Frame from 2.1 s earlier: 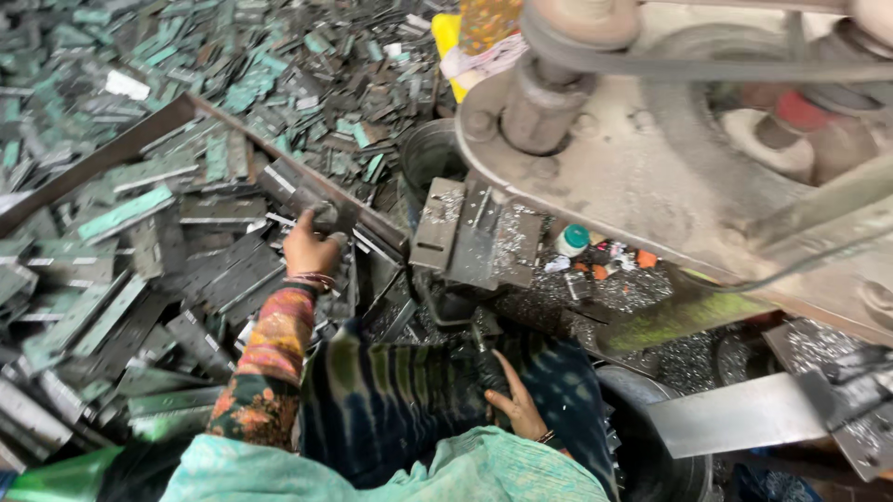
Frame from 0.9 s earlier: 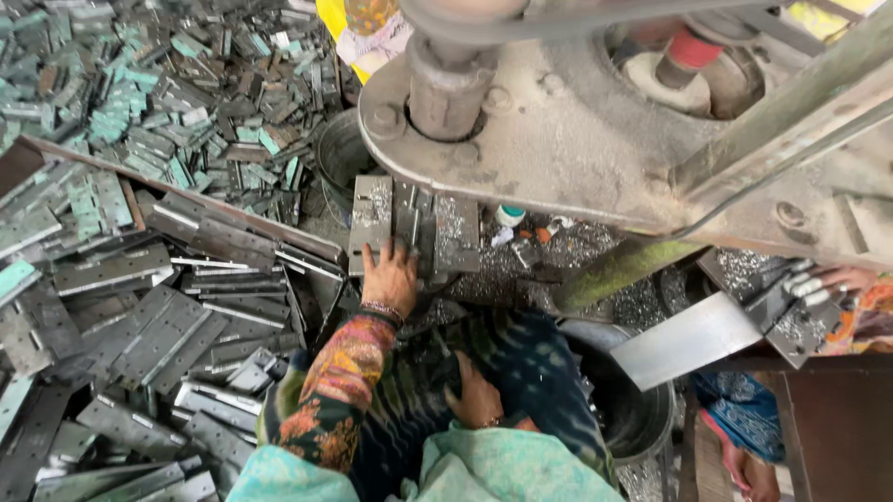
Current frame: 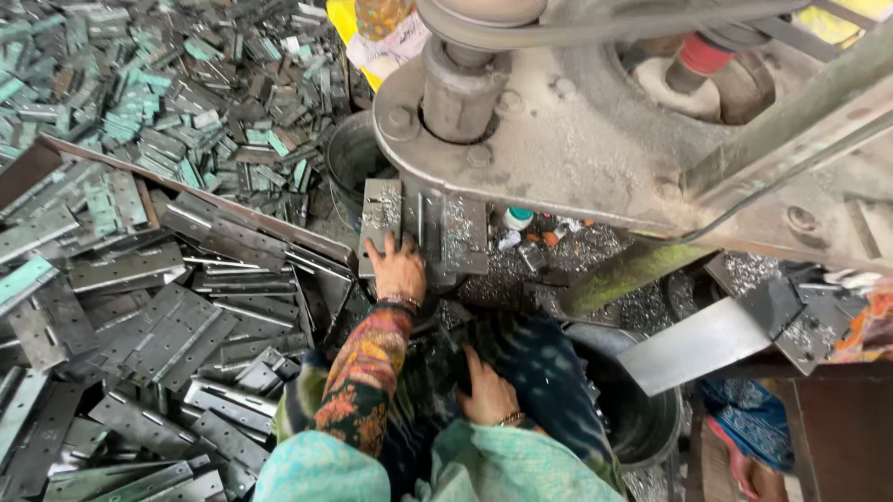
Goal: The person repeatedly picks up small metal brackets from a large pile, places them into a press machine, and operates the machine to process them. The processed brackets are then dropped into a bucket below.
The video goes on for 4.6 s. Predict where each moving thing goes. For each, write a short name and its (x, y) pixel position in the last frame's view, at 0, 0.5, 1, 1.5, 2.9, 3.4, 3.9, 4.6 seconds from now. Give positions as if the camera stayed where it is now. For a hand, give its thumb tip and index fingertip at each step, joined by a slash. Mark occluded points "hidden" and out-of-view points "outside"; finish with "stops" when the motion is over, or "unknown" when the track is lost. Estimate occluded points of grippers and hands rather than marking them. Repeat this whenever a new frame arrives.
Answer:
steel hinge: (420, 223) (422, 210) (416, 222) (419, 226) (442, 269) (424, 247) (422, 232) (421, 235)
bent machine lever with black grip: (458, 368) (454, 363) (450, 377) (450, 364) (458, 347) (457, 359) (456, 370) (450, 359)
left hand: (418, 259)/(413, 257) (420, 258)/(417, 248) (414, 244)/(409, 236) (418, 264)/(412, 246) (403, 250)/(400, 238) (423, 303)/(415, 270) (418, 279)/(418, 269) (415, 283)/(413, 276)
right hand: (457, 387)/(468, 342) (453, 388)/(464, 345) (451, 397)/(468, 353) (457, 389)/(466, 339) (475, 277)/(480, 271) (444, 320)/(439, 275) (456, 393)/(467, 349) (456, 387)/(467, 335)

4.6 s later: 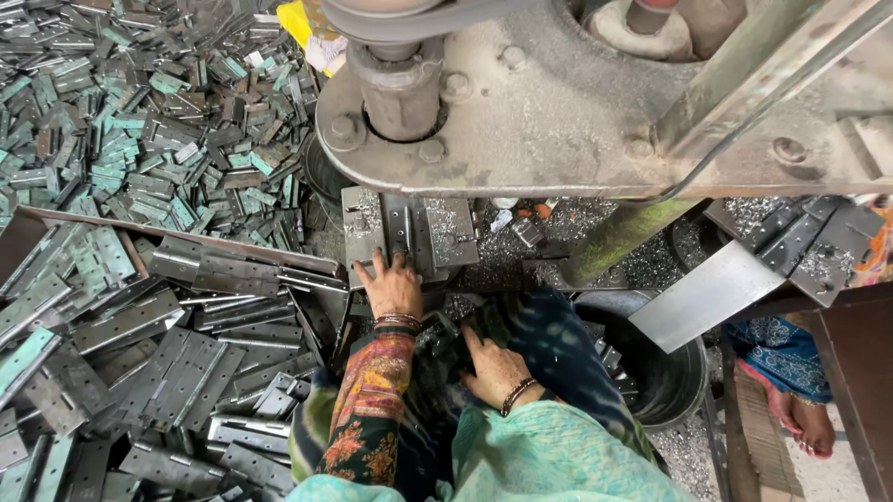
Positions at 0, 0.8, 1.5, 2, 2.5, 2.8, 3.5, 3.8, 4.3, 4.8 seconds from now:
steel hinge: (407, 234) (404, 228) (401, 227) (403, 218) (409, 209) (398, 203) stops
steel hinge: (199, 383) (199, 383) (199, 383) (199, 383) (199, 383) (199, 383) (175, 373) (167, 375) (191, 356) (357, 275)
bent machine lever with black grip: (455, 351) (458, 357) (457, 366) (457, 354) (474, 370) (479, 354) (477, 350) (476, 352) (479, 346) (469, 355)
left hand: (410, 283)/(408, 275) (408, 262)/(404, 263) (402, 253)/(401, 246) (412, 258)/(402, 248) (423, 253)/(404, 230) (354, 271)/(338, 252) (243, 367)/(237, 351) (236, 379)/(216, 360) (214, 370)/(186, 339) (344, 275)/(328, 241)
right hand: (465, 378)/(468, 325) (468, 383)/(472, 333) (463, 390)/(467, 342) (468, 386)/(471, 334) (479, 380)/(485, 332) (491, 368)/(479, 330) (489, 368)/(477, 329) (490, 370)/(478, 332) (489, 368)/(478, 328) (478, 376)/(468, 330)

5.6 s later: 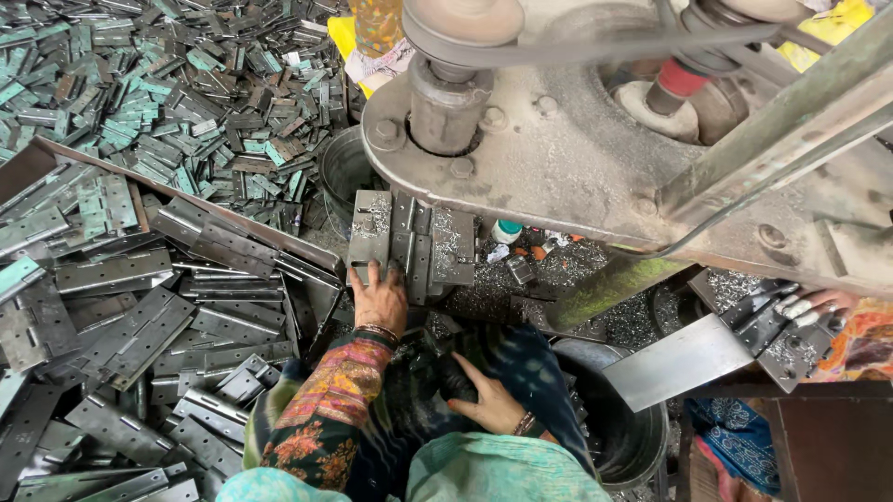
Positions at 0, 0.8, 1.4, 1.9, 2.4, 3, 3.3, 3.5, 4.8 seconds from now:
steel hinge: (410, 265) (412, 242) (412, 243) (413, 233) (413, 233) (413, 231) (416, 225) (414, 225) (415, 263)
bent machine lever with black grip: (453, 376) (447, 379) (446, 375) (445, 379) (446, 383) (442, 376) (445, 383) (443, 381) (442, 362)
left hand: (399, 298)/(399, 282) (406, 287)/(406, 271) (409, 290)/(406, 284) (414, 277)/(410, 268) (415, 280)/(411, 268) (416, 258)/(411, 256) (418, 257)/(413, 251) (416, 263)/(409, 253) (406, 303)/(403, 293)

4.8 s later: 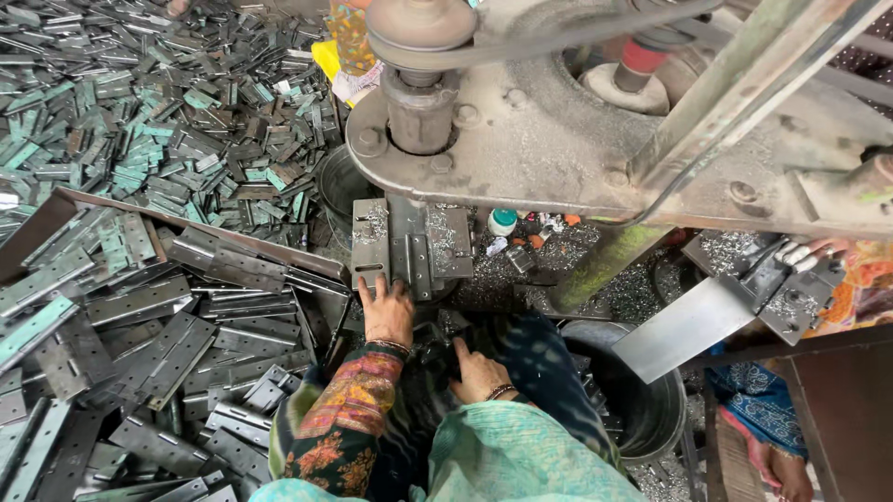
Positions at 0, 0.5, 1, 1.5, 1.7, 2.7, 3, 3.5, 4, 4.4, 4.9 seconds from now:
steel hinge: (409, 265) (398, 276) (439, 263) (406, 261) (411, 258) (410, 245) stops
bent machine lever with black grip: (446, 358) (455, 355) (451, 352) (447, 349) (445, 348) (454, 374) (450, 357) (451, 376) (454, 383) (449, 372) (451, 386)
left hand: (407, 306)/(404, 297) (399, 289)/(400, 272) (403, 266)/(392, 249) (409, 309)/(404, 281) (410, 301)/(406, 285) (408, 282)/(407, 279) (404, 276)/(402, 277) (409, 272)/(404, 270) (412, 265)/(408, 260) (407, 269)/(403, 261) (408, 268)/(400, 260)
right hand: (454, 384)/(461, 338) (451, 362)/(458, 329) (467, 281)/(475, 268) (426, 334)/(419, 287) (446, 376)/(449, 326) (450, 394)/(461, 356) (456, 381)/(465, 337) (454, 398)/(463, 351) (452, 401)/(461, 357) (455, 394)/(464, 347) (450, 409)/(459, 360)

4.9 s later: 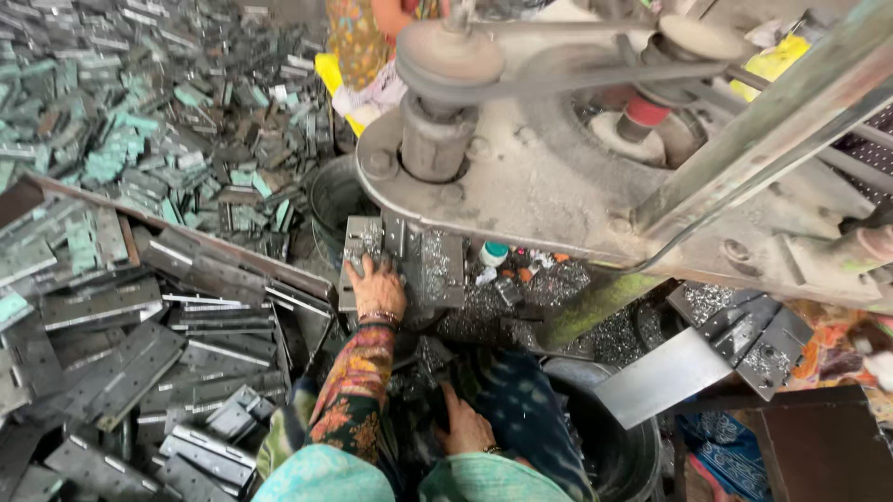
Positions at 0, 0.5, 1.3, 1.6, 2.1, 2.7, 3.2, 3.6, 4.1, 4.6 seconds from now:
bent machine lever with black grip: (435, 402) (439, 385) (436, 399) (435, 386) (439, 394) (437, 394) (451, 385) stops
left hand: (401, 276)/(392, 267) (403, 273)/(397, 269) (411, 272)/(396, 254) (403, 275)/(396, 258) (401, 276)/(397, 260) (405, 272)/(396, 254) (326, 303)/(304, 282) (234, 418)/(206, 402) (272, 443)/(255, 418) (273, 458)/(253, 441)
right hand: (434, 426)/(445, 375) (441, 407)/(452, 356) (435, 424)/(447, 373) (439, 415)/(449, 362) (438, 420)/(451, 365) (437, 416)/(453, 371) (455, 404)/(453, 363) (449, 399)/(449, 359) stops

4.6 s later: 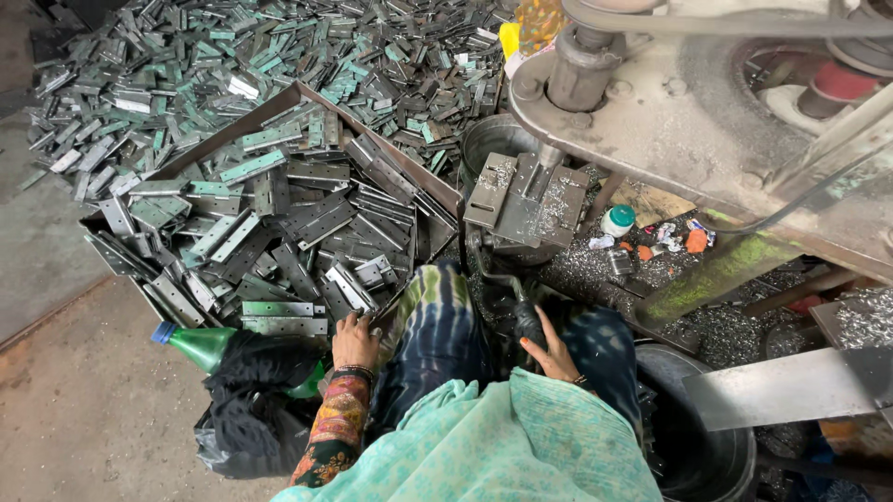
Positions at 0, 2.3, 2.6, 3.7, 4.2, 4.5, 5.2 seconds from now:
steel hinge: hidden hidden (460, 229) (520, 214) (524, 214) stops
bent machine lever with black grip: (529, 326) (524, 337) (523, 336) (521, 323) (519, 343) (520, 326) (518, 331)
right hand: (523, 339)/(537, 305) (512, 360)/(529, 316) (516, 361)/(533, 317) (512, 341)/(541, 311) (510, 356)/(538, 327) (514, 344)/(542, 310) (511, 346)/(536, 314)

